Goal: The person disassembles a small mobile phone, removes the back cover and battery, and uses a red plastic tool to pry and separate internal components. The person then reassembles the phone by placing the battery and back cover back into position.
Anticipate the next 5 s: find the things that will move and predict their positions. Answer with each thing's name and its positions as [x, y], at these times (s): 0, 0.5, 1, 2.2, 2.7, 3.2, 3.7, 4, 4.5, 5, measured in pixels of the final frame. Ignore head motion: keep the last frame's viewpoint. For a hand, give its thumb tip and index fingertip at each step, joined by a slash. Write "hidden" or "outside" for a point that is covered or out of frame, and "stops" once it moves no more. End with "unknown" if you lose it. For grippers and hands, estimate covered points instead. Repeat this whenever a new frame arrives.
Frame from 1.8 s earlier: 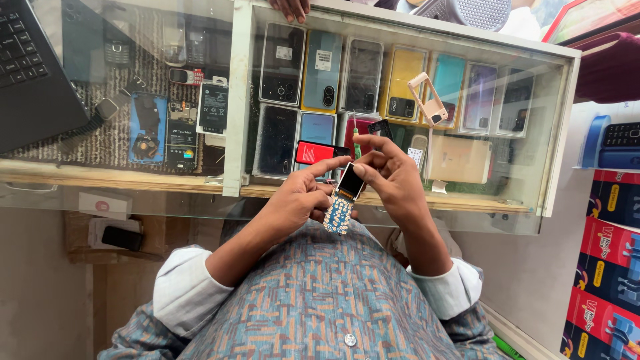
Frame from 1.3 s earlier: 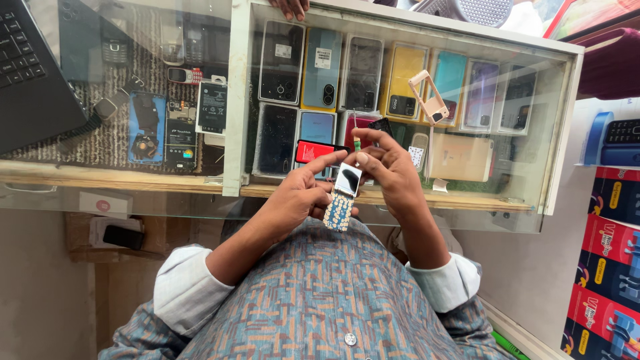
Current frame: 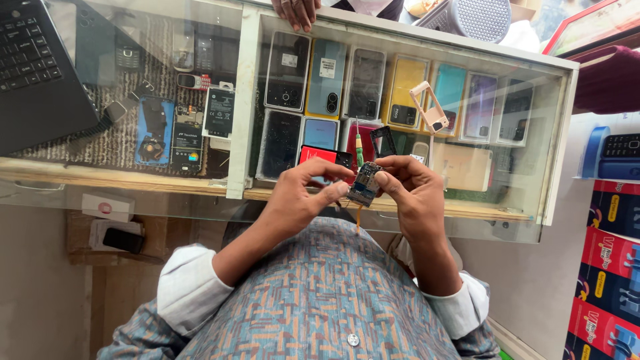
phone circuit board with attached screen: [365, 185] [356, 189] [353, 190] [338, 110] [353, 153] [361, 239] [405, 254] [392, 251] [373, 210] [377, 204]
left hand: [345, 188]/[348, 177] [349, 189]/[347, 199] [342, 179]/[349, 191] [207, 76]/[261, 80] [217, 103]/[232, 101] [354, 240]/[350, 235] [401, 264]/[397, 255] [382, 263]/[382, 255] [316, 246]/[319, 238] [293, 236]/[296, 229]
right hand: [379, 175]/[379, 163] [382, 182]/[377, 173] [389, 178]/[384, 171] [342, 109]/[360, 91] [355, 156]/[377, 133] [363, 252]/[374, 223] [403, 260]/[399, 255] [399, 249]/[393, 247] [376, 216]/[380, 211] [377, 206]/[383, 203]

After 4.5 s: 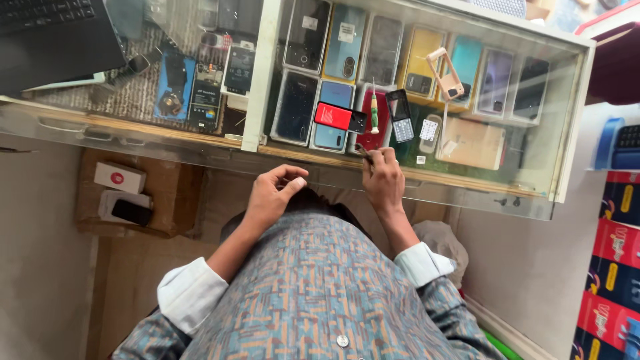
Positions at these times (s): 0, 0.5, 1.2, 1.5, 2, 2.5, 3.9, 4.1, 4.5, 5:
phone circuit board with attached screen: [364, 153] [369, 149] [378, 157] [400, 158] [389, 175] [418, 189] [450, 264] [403, 233] [338, 257] [368, 266]
left hand: [301, 182]/[305, 176] [276, 168]/[281, 163] [285, 177]/[290, 171] [310, 185]/[316, 180] [382, 173]/[380, 172] [410, 188]/[406, 188] [446, 269]/[442, 264] [399, 236]/[395, 234] [333, 258]/[334, 257] [365, 259]/[363, 269]
right hand: [366, 160]/[371, 154] [368, 151]/[375, 148] [378, 161]/[384, 160] [398, 162]/[395, 164] [403, 180]/[384, 172] [421, 201]/[415, 194] [473, 259]/[468, 255] [435, 234]/[428, 224] [357, 261]/[355, 255] [382, 272]/[381, 272]

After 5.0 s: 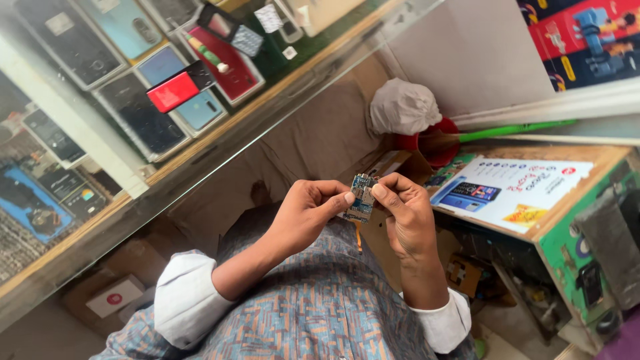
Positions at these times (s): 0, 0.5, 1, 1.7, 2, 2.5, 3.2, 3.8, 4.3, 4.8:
phone circuit board with attached screen: [361, 197] [514, 292] outside outside outside outside outside outside outside outside
left hand: [351, 196]/[360, 205] [512, 292]/[503, 295] outside outside outside outside outside outside outside outside
right hand: [379, 189]/[378, 188] [552, 303]/[555, 285] outside outside outside outside outside outside outside outside

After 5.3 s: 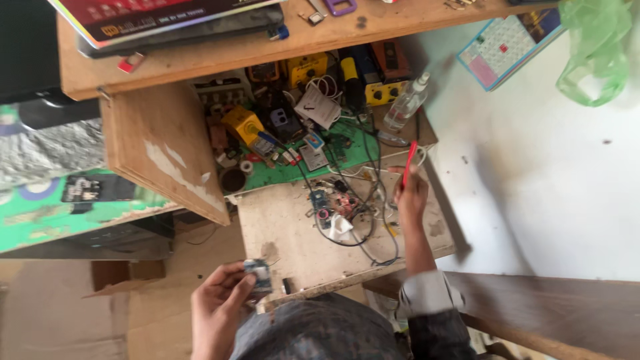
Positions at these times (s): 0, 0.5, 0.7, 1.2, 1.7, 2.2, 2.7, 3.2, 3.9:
phone circuit board with attached screen: [258, 277] [255, 302] [252, 308] [252, 302] [254, 295] [216, 310] outside outside outside
red plastic toothbrush: [409, 166] [447, 145] hidden hidden hidden [459, 111] [222, 291] outside outside
left hand: [248, 278]/[249, 267] [249, 300]/[249, 290] [246, 307]/[247, 298] [244, 303]/[245, 296] [244, 299]/[244, 290] [214, 323]/[210, 316] outside outside outside
right hand: [409, 168]/[392, 172] [446, 79]/[442, 68] [436, 64]/[432, 67] [427, 73]/[424, 73] [426, 68]/[424, 69] [435, 56]/[434, 56] [184, 263]/[180, 267] outside outside

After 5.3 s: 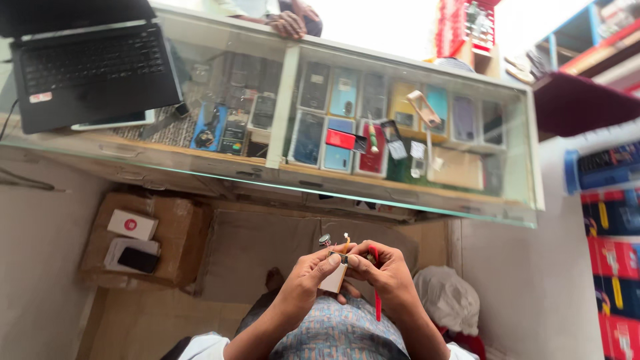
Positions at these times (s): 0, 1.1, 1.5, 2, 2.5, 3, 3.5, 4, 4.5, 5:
phone circuit board with attached screen: [335, 270] [281, 153] [231, 144] [210, 150] [197, 165] [196, 167] [188, 163] [184, 157] [213, 157] [216, 157]
red plastic toothbrush: [377, 285] [310, 148] [260, 138] [240, 139] [224, 149] [223, 150] [217, 146] [212, 139] [242, 142] [244, 142]
black phone housing with red battery: [346, 141] [346, 141] [339, 143] [355, 98] stops
left hand: [335, 254]/[356, 248] [307, 154]/[301, 146] [258, 144]/[252, 135] [238, 146]/[228, 137] [225, 157]/[214, 150] [223, 159]/[211, 153] [215, 155]/[206, 149] [209, 146]/[201, 140] [239, 149]/[231, 142] [241, 148]/[235, 143]
right hand: [353, 258]/[351, 263] [327, 110]/[305, 109] [339, 160]/[340, 131] [321, 162]/[325, 136] [286, 192]/[262, 161] [276, 228]/[244, 198] [258, 109]/[253, 68] [313, 207]/[290, 169] [277, 115]/[267, 69] [302, 128]/[336, 107]

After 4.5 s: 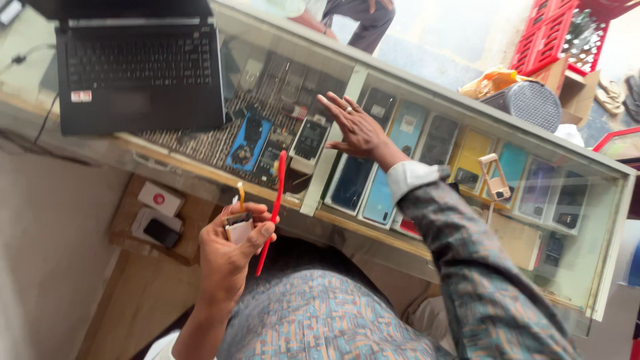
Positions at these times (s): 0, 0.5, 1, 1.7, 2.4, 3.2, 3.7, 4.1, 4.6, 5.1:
phone circuit board with attached screen: [239, 228] [243, 227] [228, 227] [243, 214] [308, 134] [343, 107] [324, 119] [278, 150] [241, 210] [218, 210]
red plastic toothbrush: [275, 212] [277, 211] [263, 212] [277, 200] [331, 129] [365, 99] [351, 112] [306, 134] [268, 192] [244, 186]
left hand: [270, 223]/[263, 208] [273, 222]/[267, 207] [259, 225]/[252, 209] [272, 212]/[267, 198] [331, 140]/[326, 130] [362, 105]/[357, 103] [350, 120]/[344, 117] [305, 148]/[300, 143] [265, 204]/[258, 198] [243, 202]/[235, 192]
right hand: [320, 151]/[321, 95] [346, 167]/[390, 150] [367, 76]/[405, 70] [332, 84]/[357, 55] [444, 80]/[406, 53] [438, 85]/[417, 59] [409, 63]/[404, 70] [389, 159]/[397, 138] [306, 217]/[331, 173] [262, 195]/[258, 151]

